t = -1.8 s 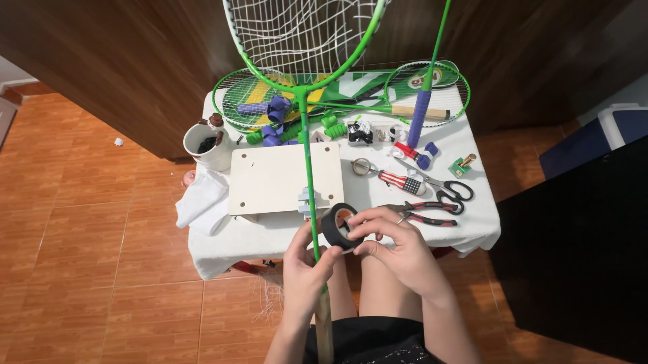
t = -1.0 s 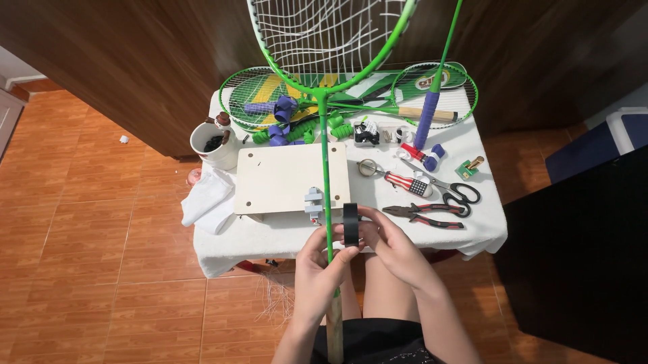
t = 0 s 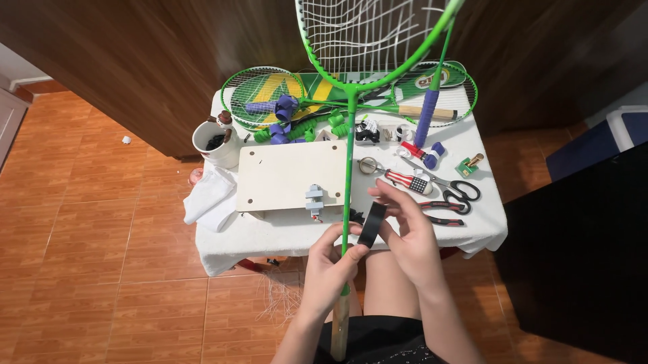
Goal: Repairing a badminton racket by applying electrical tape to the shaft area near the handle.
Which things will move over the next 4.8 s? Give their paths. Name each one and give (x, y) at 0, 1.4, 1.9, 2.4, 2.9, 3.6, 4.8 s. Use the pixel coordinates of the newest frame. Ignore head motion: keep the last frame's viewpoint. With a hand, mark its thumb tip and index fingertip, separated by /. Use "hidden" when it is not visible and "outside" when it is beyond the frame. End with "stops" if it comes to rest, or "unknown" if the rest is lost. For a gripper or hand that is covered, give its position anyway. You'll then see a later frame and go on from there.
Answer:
green and white badminton racket with broken strings: (351, 97) (345, 116) (315, 113) (297, 103) (304, 86) (312, 101) (373, 82)
black electrical tape roll: (372, 224) (370, 186) stops
white cloth: (211, 199) (211, 199) (151, 156) (337, 137) (338, 187) (366, 185) (217, 200)
left hand: (364, 248)/(362, 232) (198, 203)/(193, 218) (156, 173)/(141, 164) (345, 159)/(330, 125) (324, 198)/(332, 176) (365, 207)/(368, 195) (226, 212)/(204, 203)
right hand: (374, 223)/(378, 184) (392, 259)/(392, 251) (370, 265)/(369, 255) (359, 252)/(360, 241) (379, 240)/(357, 267) (366, 252)/(367, 243) (416, 250)/(390, 253)

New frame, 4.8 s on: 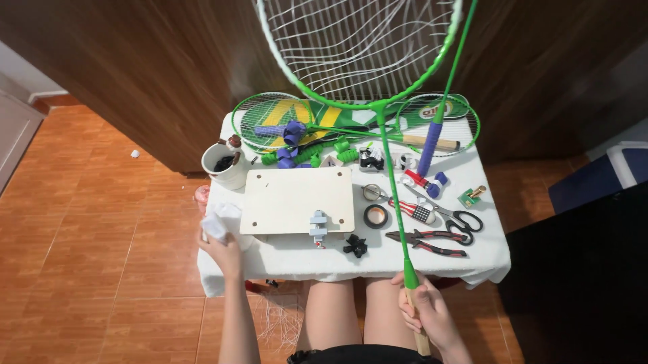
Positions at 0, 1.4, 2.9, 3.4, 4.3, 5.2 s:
green and white badminton racket with broken strings: (381, 113) (276, 133) (320, 118) (331, 94) (373, 104) (398, 113)
black electrical tape roll: (376, 215) (372, 212) (415, 229) (377, 251) (385, 253) (375, 277)
white cloth: (222, 221) (238, 231) stops
left hand: (229, 233)/(208, 223) (298, 257)/(302, 245) (345, 263)/(349, 252) (365, 263)/(349, 240) (375, 266)/(367, 226) (360, 263)/(377, 253)
right hand: (421, 283)/(394, 284) (376, 227)/(375, 216) (441, 245)/(404, 213) (410, 252)/(368, 250) (375, 285)/(392, 266) (381, 292)/(387, 262)

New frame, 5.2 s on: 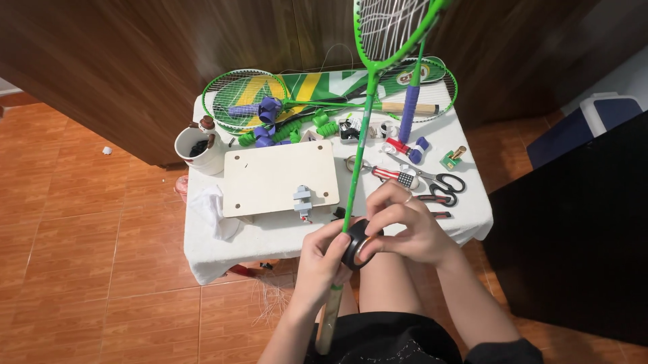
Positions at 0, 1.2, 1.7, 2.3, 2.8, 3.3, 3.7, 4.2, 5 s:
green and white badminton racket with broken strings: (373, 76) (379, 95) (371, 92) (334, 85) (337, 88) (340, 91) (340, 94) (322, 93) (316, 117)
black electrical tape roll: (360, 245) (362, 252) (363, 248) (357, 228) (359, 229) (357, 229) (358, 233) (358, 230) (361, 217)
left hand: (347, 234)/(363, 222) (345, 232)/(362, 246) (347, 232)/(364, 235) (356, 230)/(352, 211) (358, 231)/(353, 213) (357, 233)/(350, 215) (360, 237)/(353, 219) (360, 239)/(351, 218) (353, 233)/(341, 209)
right hand: (368, 259)/(372, 229) (363, 266)/(389, 241) (361, 260)/(376, 236) (374, 227)/(374, 214) (374, 220)/(376, 209) (375, 227)/(372, 216) (370, 222)/(376, 213) (367, 210)/(368, 206) (373, 213)/(377, 203)

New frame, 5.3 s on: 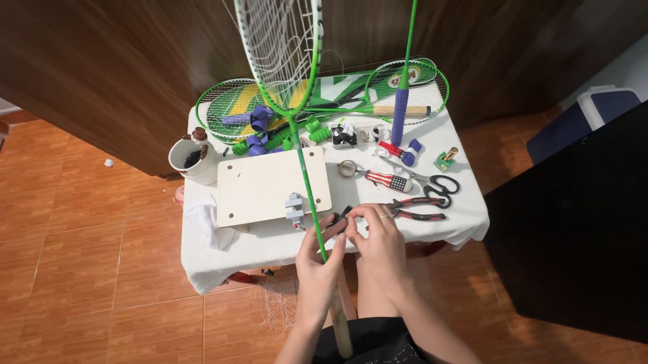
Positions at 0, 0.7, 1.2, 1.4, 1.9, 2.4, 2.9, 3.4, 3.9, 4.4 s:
green and white badminton racket with broken strings: (293, 121) (277, 123) (271, 116) (275, 122) (328, 175) (315, 165) (332, 132) (334, 136) (335, 139) (338, 140)
black electrical tape roll: (343, 219) (339, 224) (337, 240) (346, 239) (376, 201) (365, 195) (364, 156) stops
left hand: (342, 238)/(331, 216) (330, 232)/(324, 214) (306, 232)/(315, 218) (316, 235)/(322, 224) (338, 256)/(339, 233) (323, 215)/(331, 205) (330, 178)/(340, 166) (334, 182)/(341, 168) (334, 184)/(343, 171) (336, 185)/(345, 173)
right hand: (350, 222)/(355, 215) (341, 231)/(343, 223) (341, 239)/(326, 231) (345, 241)/(342, 236) (366, 201)/(364, 197) (346, 196)/(344, 189) (341, 160)/(340, 154) (343, 160)/(347, 142) (342, 161)/(345, 147) (344, 160)/(347, 149)

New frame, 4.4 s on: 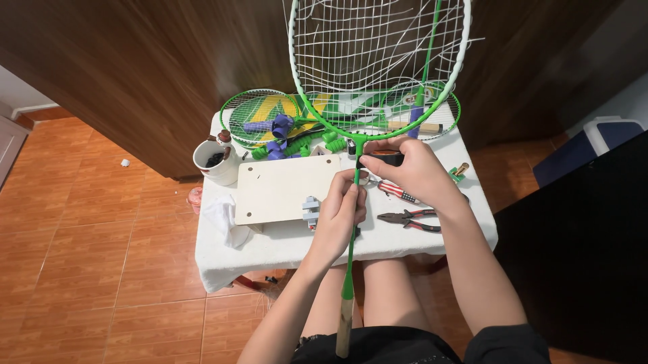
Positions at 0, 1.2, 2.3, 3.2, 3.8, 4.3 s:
green and white badminton racket with broken strings: (359, 145) (341, 163) (332, 174) (322, 171) (327, 160) (331, 161)
black electrical tape roll: (386, 159) (369, 177) (357, 188) (366, 187) (369, 176) (371, 177)
left hand: (355, 187)/(364, 176) (347, 187)/(347, 188) (335, 202)/(337, 188) (323, 182)/(329, 185) (324, 173)/(332, 180) (330, 177)/(334, 178)
right hand: (365, 163)/(368, 154) (363, 188)/(364, 169) (366, 200)/(364, 185) (373, 197)/(364, 179) (379, 186)/(369, 167) (382, 187)/(371, 167)

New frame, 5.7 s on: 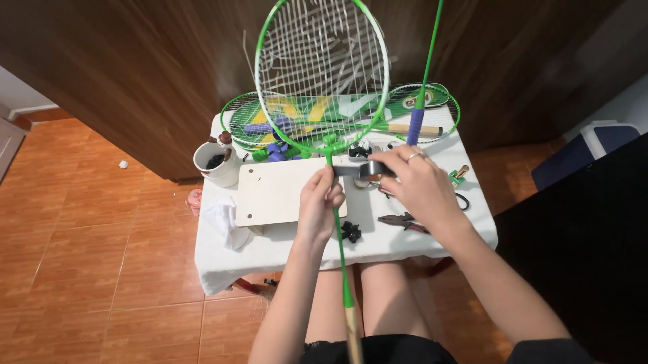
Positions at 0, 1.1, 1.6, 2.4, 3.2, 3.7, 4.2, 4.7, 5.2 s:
green and white badminton racket with broken strings: (328, 157) (337, 148) (347, 159) (332, 161) (331, 162) (334, 162) (329, 163) (342, 161) (338, 162)
black electrical tape roll: (379, 169) (385, 162) (383, 174) (380, 188) (379, 187) (383, 185) (374, 185) (389, 182) (389, 185)
left hand: (327, 168)/(335, 176) (332, 160)/(343, 170) (344, 173)/(351, 174) (327, 173)/(338, 174) (328, 174)/(342, 174) (332, 176)/(340, 184) (323, 174)/(334, 186) (350, 199)/(355, 197) (343, 198)/(351, 205)
right hand: (382, 180)/(375, 159) (386, 171)/(379, 148) (382, 188)/(380, 164) (384, 200)/(376, 172) (383, 200)/(374, 171) (386, 197)/(376, 169) (378, 198)/(369, 170) (391, 191)/(382, 164) (395, 193)/(383, 168)

